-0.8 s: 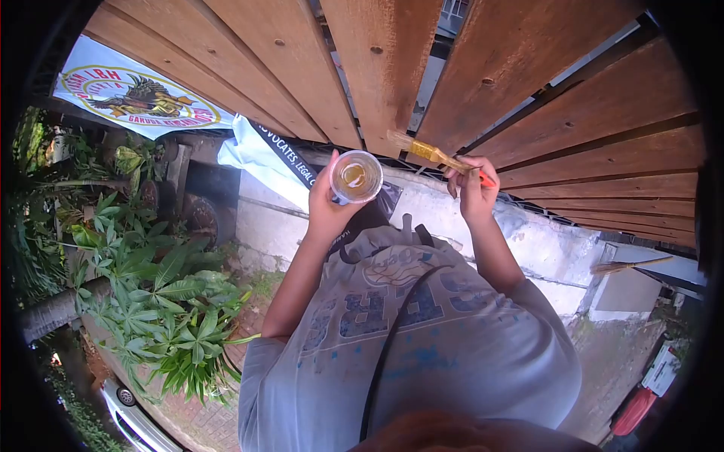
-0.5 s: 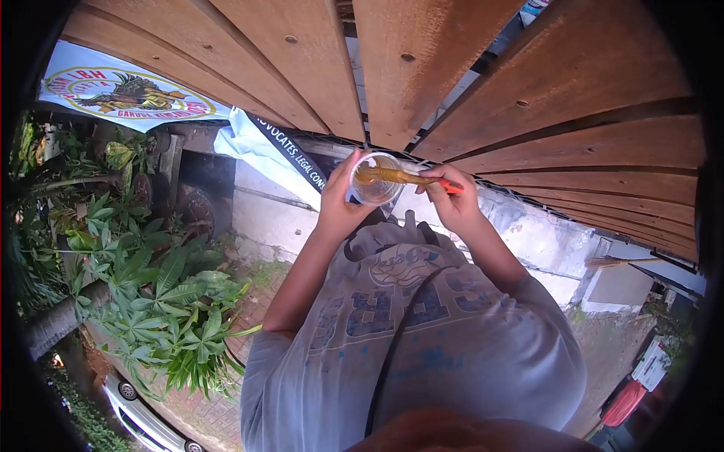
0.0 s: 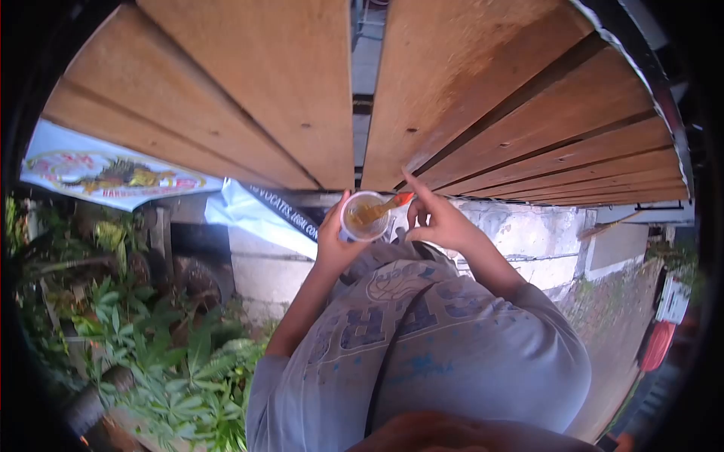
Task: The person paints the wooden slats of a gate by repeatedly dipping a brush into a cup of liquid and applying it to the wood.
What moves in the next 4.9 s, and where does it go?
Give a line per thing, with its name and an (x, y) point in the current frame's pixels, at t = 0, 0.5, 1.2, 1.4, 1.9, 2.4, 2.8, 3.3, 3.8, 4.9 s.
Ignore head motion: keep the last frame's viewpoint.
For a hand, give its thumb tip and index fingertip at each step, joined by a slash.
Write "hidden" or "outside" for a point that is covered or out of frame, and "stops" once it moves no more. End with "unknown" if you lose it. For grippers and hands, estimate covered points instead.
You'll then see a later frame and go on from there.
clear plastic cup: (364, 216) (370, 215) (381, 211) (387, 203) (434, 167) (421, 156) (355, 209) (329, 233) (337, 230) (328, 231)
yellow paintbrush with orange handle tip: (382, 208) (391, 209) (422, 206) (424, 204) (516, 213) (546, 133) (602, 130) (469, 160) (583, 137) (573, 125)
left hand: (375, 235)/(347, 191) (376, 234)/(353, 184) (388, 231)/(365, 177) (394, 229)/(369, 168) (432, 201)/(408, 109) (431, 199)/(400, 107) (365, 241)/(339, 175) (342, 258)/(313, 206) (346, 256)/(323, 201) (337, 258)/(316, 200)
right hand: (404, 235)/(405, 175) (431, 245)/(439, 254) (422, 214)/(421, 204) (434, 216)/(429, 201) (532, 225)/(537, 190) (546, 135)/(552, 114) (581, 171)/(615, 124) (472, 197)/(480, 176) (554, 169)/(588, 143) (542, 182)/(567, 166)

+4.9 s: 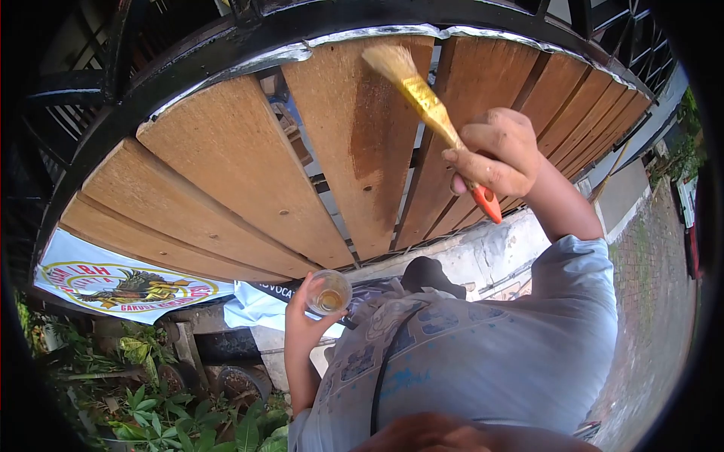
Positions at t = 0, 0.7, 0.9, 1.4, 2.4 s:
clear plastic cup: (328, 294) (332, 299) (332, 302) (339, 310) (409, 325)
yellow paintbrush with orange handle tip: (439, 122) (424, 174) (406, 191) (396, 218) (403, 217)
left hand: (343, 314)/(311, 272) (347, 319)/(313, 277) (349, 322)/(315, 281) (357, 328)/(317, 293) (435, 322)/(378, 330)
right hand: (444, 176)/(443, 153) (423, 202)/(425, 181) (413, 226)/(412, 213) (402, 232)/(396, 219) (421, 234)/(414, 224)

